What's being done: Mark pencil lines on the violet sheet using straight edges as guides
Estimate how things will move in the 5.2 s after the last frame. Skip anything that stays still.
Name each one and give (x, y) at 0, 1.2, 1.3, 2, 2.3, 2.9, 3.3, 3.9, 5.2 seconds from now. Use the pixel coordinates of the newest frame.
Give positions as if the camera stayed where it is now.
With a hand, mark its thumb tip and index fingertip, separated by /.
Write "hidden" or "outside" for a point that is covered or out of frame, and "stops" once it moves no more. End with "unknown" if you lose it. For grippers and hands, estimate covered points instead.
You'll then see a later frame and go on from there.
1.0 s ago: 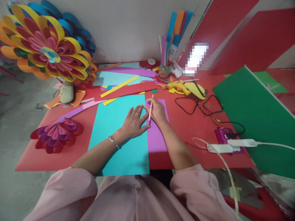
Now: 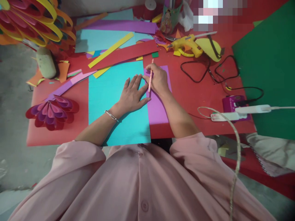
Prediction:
pink pencil: (151, 76) (150, 76) (150, 76) (169, 132) (158, 148) (160, 149) stops
right hand: (141, 73)/(145, 71) (141, 74)/(144, 71) (140, 74)/(144, 72) (157, 126)/(152, 127) (152, 140)/(144, 143) (154, 139)/(147, 142) stops

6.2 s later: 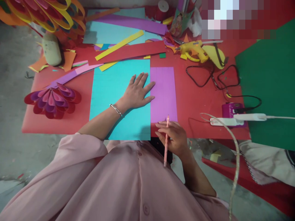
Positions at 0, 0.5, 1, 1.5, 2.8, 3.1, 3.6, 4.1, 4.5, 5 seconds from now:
pink pencil: (166, 141) (158, 145) (157, 143) (157, 142) (166, 138) (179, 85) (162, 75) (161, 76) (159, 78) (158, 78)
left hand: (155, 98)/(154, 83) (154, 98)/(154, 83) (153, 98)/(154, 84) (154, 98)/(154, 83) (153, 98)/(154, 84) (154, 98)/(151, 79) (151, 91)/(151, 79) stops
right hand: (157, 132)/(158, 132) (153, 139)/(148, 140) (153, 138)/(149, 141) (153, 138)/(149, 141) (158, 130)/(156, 130) (168, 71)/(161, 72) (154, 66)/(154, 71) (152, 67)/(152, 72) (152, 69)/(151, 73) (152, 69)/(151, 73)

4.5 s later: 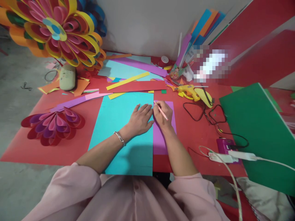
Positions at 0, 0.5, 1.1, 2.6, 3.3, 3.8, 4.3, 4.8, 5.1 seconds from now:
pink pencil: (161, 111) (161, 111) (162, 111) (162, 111) (163, 111) (162, 111) (162, 112) (163, 115) (163, 120)
right hand: (156, 103)/(155, 106) (156, 104)/(155, 106) (157, 103)/(156, 106) (156, 102)/(155, 106) (157, 103)/(156, 106) (157, 103)/(156, 106) (157, 105)/(156, 107) (158, 108)/(156, 110) (158, 111)/(156, 114)

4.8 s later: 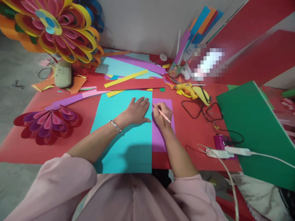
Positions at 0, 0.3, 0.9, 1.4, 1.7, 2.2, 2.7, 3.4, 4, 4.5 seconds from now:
pink pencil: (162, 113) (162, 118) (162, 127) (162, 145) (163, 144) (160, 119) (159, 107) (161, 147) (155, 156) (156, 156)
left hand: (149, 121)/(150, 105) (149, 121)/(150, 105) (149, 121)/(150, 104) (149, 121)/(150, 105) (149, 120)/(150, 104) (148, 120)/(150, 105) (149, 121)/(150, 104) (148, 120)/(150, 104) (149, 120)/(150, 104) (150, 123)/(151, 112)
right hand: (156, 105)/(155, 108) (156, 109)/(155, 112) (156, 118)/(155, 120) (156, 132)/(154, 133) (156, 132)/(154, 134) (156, 111)/(154, 114) (155, 101)/(154, 103) (156, 134)/(153, 135) (148, 147)/(148, 146) (145, 148)/(148, 147)

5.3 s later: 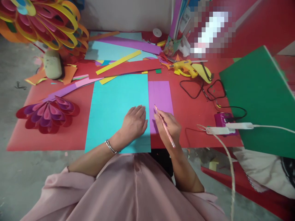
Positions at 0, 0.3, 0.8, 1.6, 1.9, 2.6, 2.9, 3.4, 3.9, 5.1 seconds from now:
pink pencil: (165, 126) (161, 128) (161, 125) (160, 127) (162, 135) (161, 126) (162, 134) (163, 142) (165, 154) (166, 159)
left hand: (147, 120)/(147, 111) (147, 120)/(147, 112) (147, 120)/(147, 111) (147, 121)/(148, 112) (147, 121)/(147, 112) (147, 121)/(147, 111) (147, 121)/(148, 112) (147, 124)/(148, 112) (146, 126)/(148, 113) (147, 126)/(148, 113)
right hand: (157, 117)/(154, 111) (152, 115)/(151, 116) (151, 113)/(150, 114) (152, 114)/(151, 116) (153, 121)/(151, 124) (152, 114)/(151, 116) (153, 120)/(151, 123) (153, 127)/(152, 130) (154, 136)/(153, 139) (155, 140)/(153, 143)

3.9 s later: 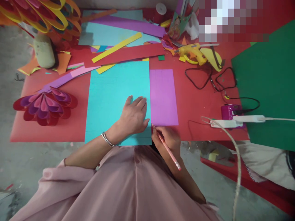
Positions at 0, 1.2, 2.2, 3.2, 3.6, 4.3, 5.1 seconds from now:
pink pencil: (166, 147) (167, 152) (167, 151) (162, 94) (156, 94) (160, 97) (161, 96)
large turquoise sheet: (119, 103) (119, 103) (119, 103) (119, 103) (119, 106) (117, 111) (118, 109)
right hand: (155, 129)/(154, 132) (156, 133)/(154, 136) (156, 132)/(154, 134) (156, 80)/(153, 77) (152, 87)/(151, 83) (157, 90)/(155, 86) (157, 91)/(155, 86)

